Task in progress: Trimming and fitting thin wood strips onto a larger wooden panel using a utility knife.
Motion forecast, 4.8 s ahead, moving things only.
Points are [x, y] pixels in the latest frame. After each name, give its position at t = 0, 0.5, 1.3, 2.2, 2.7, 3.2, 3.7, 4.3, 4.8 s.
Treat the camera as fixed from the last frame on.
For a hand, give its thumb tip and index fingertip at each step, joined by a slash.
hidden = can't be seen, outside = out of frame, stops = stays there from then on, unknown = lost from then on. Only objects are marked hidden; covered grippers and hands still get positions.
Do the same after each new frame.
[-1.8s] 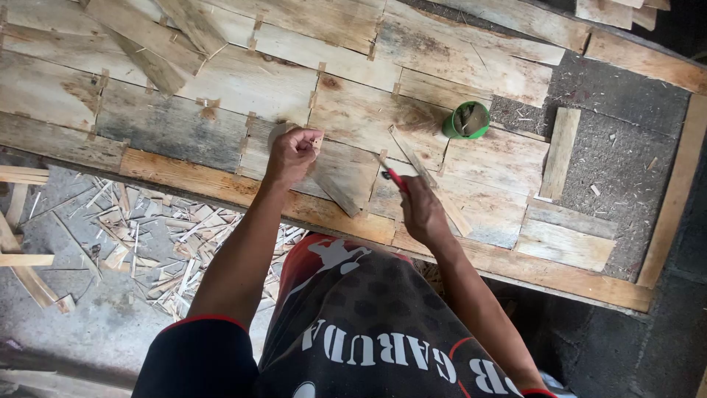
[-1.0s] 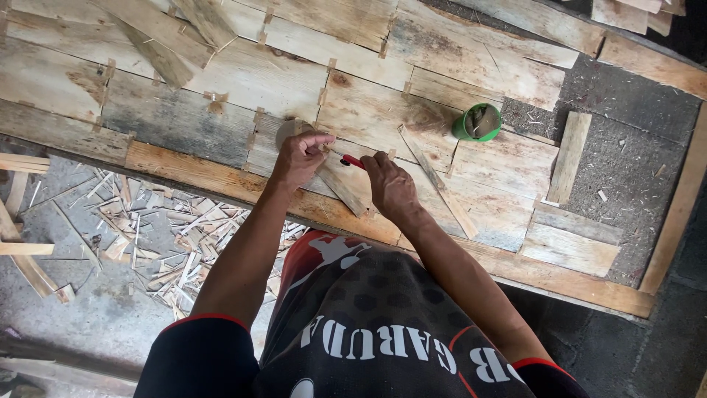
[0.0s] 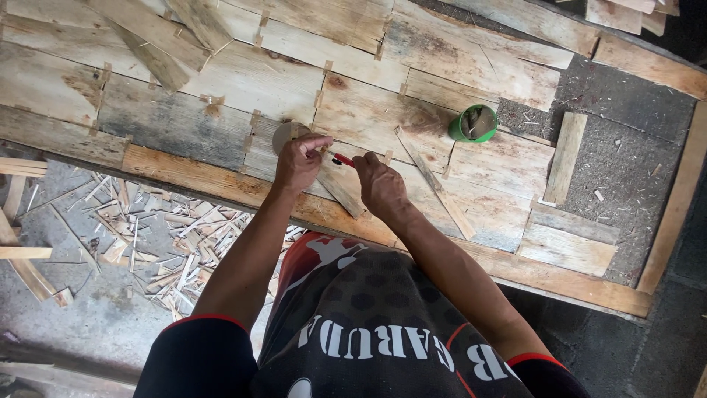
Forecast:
red utility knife: [347, 161] [374, 170] [409, 174] stops
short piece of brown tape: [324, 151] [333, 159] [425, 163] [477, 149] [486, 134] [489, 120] [501, 113] [497, 123] [484, 124]
left hand: [317, 153]/[330, 139] [339, 164]/[339, 148] [420, 165]/[427, 164] [472, 144]/[467, 137] [487, 122]/[475, 110] [483, 104]/[461, 107] [496, 109]/[492, 112] [501, 116]/[498, 115] [486, 122]/[464, 110]
right hand: [366, 172]/[359, 162] [389, 180]/[385, 177] [428, 166]/[425, 160] [486, 152]/[490, 148] [489, 134]/[501, 137] [496, 125]/[505, 126] [514, 120]/[512, 114] [497, 130]/[496, 124] [493, 130]/[505, 129]

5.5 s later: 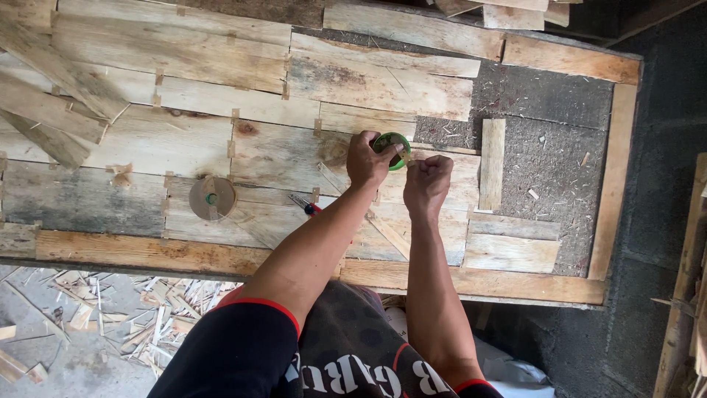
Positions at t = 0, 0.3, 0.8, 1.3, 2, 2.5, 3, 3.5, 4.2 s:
green plastic cup: [391, 150] [394, 153] [403, 158] [403, 158] [399, 157] [398, 155] [449, 167] [443, 172] [451, 170]
short piece of brown tape: [407, 157] [409, 155] [410, 161] [400, 153] [395, 152] [348, 169] [321, 173] [328, 176] [319, 137]
left hand: [399, 145]/[377, 138] [401, 141]/[384, 133] [408, 156]/[405, 147] [395, 152]/[388, 130] [389, 151]/[373, 130] [347, 168]/[327, 152] [318, 181]/[309, 169] [323, 176]/[321, 172] [311, 142]/[312, 136]
right hand: [414, 165]/[428, 162] [415, 159]/[430, 160] [414, 161]/[427, 162] [417, 181]/[419, 155] [400, 189]/[408, 158] [378, 166]/[418, 135] [429, 173]/[477, 150] [420, 168]/[451, 149] [326, 139]/[328, 141]

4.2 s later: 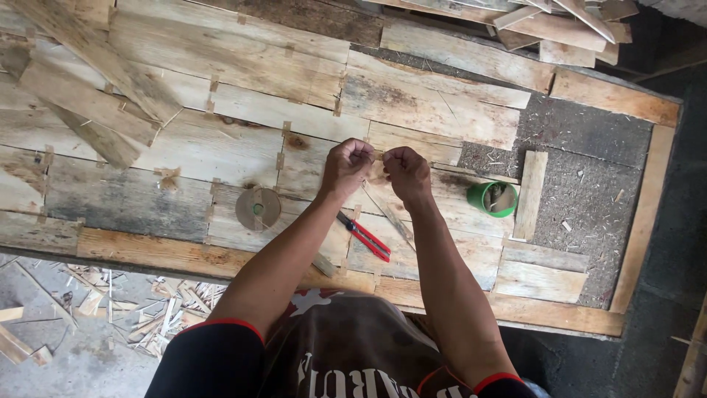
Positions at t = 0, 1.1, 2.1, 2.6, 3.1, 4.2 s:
short piece of brown tape: [378, 154] [372, 114] [370, 109] stops
left hand: [370, 158]/[372, 153] [357, 129]/[362, 106] [352, 131]/[367, 112] [352, 130]/[361, 107] [353, 128]/[365, 105] [356, 127]/[361, 100]
right hand: [385, 156]/[385, 158] [380, 113]/[384, 123] [379, 138]/[375, 110] [384, 140]/[383, 110] [384, 138]/[384, 108] [381, 140]/[379, 111]

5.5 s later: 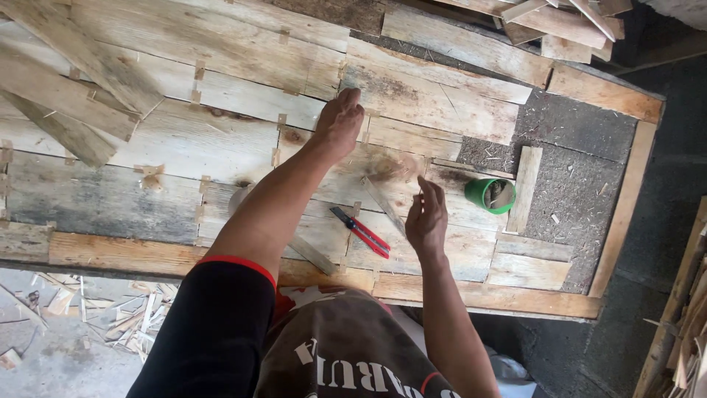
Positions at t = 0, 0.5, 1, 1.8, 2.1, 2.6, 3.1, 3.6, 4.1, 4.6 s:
red utility knife: [363, 233] [363, 233] [363, 233] [355, 237] [358, 237] [337, 250] [316, 248] [317, 243] [316, 237] [338, 228]
left hand: [346, 129]/[352, 114] [292, 162]/[293, 159] [237, 246]/[235, 252] [278, 230]/[268, 223] [272, 230]/[269, 225] [278, 239]/[275, 225] [278, 255]/[281, 231] [282, 256]/[284, 231] [283, 255]/[286, 232] [286, 256]/[270, 221]
right hand: [420, 197]/[421, 177] [432, 261]/[436, 245] [403, 259]/[406, 253] [361, 254]/[366, 234] [366, 251]/[370, 239] [353, 256]/[348, 248] [334, 252]/[328, 246] [333, 247]/[328, 241] [340, 242]/[331, 238] [352, 243]/[348, 235]

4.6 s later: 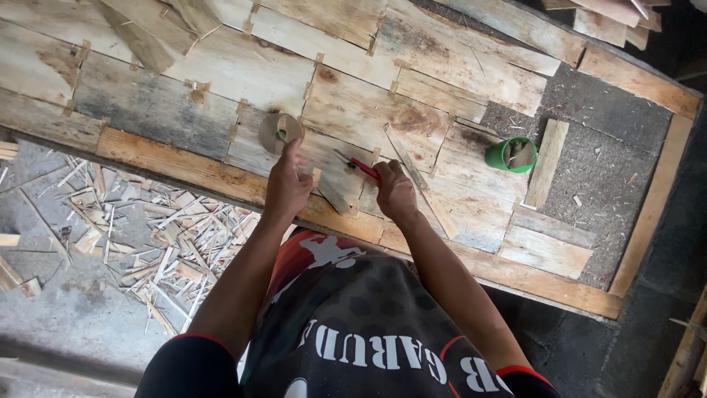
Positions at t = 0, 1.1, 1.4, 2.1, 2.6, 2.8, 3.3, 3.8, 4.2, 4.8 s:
red utility knife: [363, 167] [390, 167] stops
short piece of brown tape: [316, 177] [409, 153] [438, 159] [520, 155] [516, 142] [511, 148] [512, 161] [528, 150] [522, 152] [512, 144]
left hand: [313, 177]/[304, 138] [389, 140]/[396, 143] [439, 159]/[435, 155] [523, 154]/[519, 153] [523, 144]/[506, 129] [512, 147]/[490, 137] [510, 147]/[490, 137] [526, 137]/[522, 123] [520, 146]/[519, 125] [511, 142]/[504, 121]
right hand: [375, 179]/[372, 170] [416, 166]/[414, 162] [441, 167]/[440, 161] [521, 159]/[533, 155] [520, 152]/[534, 154] [521, 154]/[538, 153] [518, 167]/[534, 167] [528, 157]/[544, 158] [527, 157]/[543, 158] [518, 175]/[528, 141]

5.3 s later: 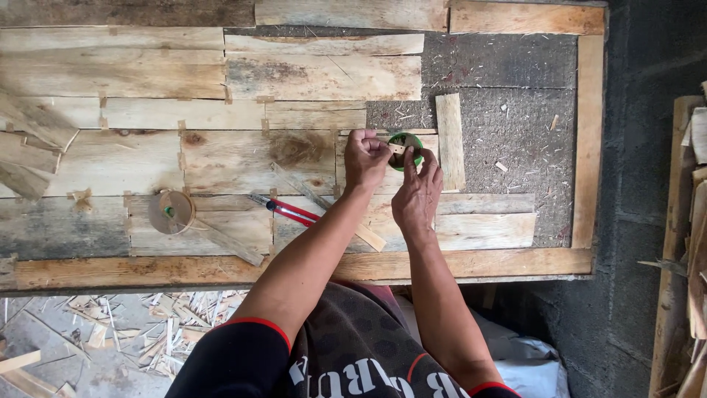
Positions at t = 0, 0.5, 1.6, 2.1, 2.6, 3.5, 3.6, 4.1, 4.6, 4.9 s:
short piece of brown tape: [397, 148] [343, 143] [321, 103] [321, 104] [333, 107] [314, 97] [314, 97] [322, 100] stops
left hand: [391, 150]/[374, 135] [342, 148]/[333, 130] [304, 117]/[297, 91] [303, 119]/[304, 94] [291, 123]/[310, 98] [297, 119]/[311, 97] [301, 117]/[309, 97] [303, 117]/[305, 94] [305, 119]/[306, 95] [308, 120]/[299, 90]
right hand: [410, 186]/[411, 146] [350, 150]/[346, 137] [324, 97]/[326, 102] [320, 98]/[328, 105] [335, 101]/[343, 105] [330, 125]/[315, 91] [328, 125]/[315, 93] [330, 128]/[321, 96] stops

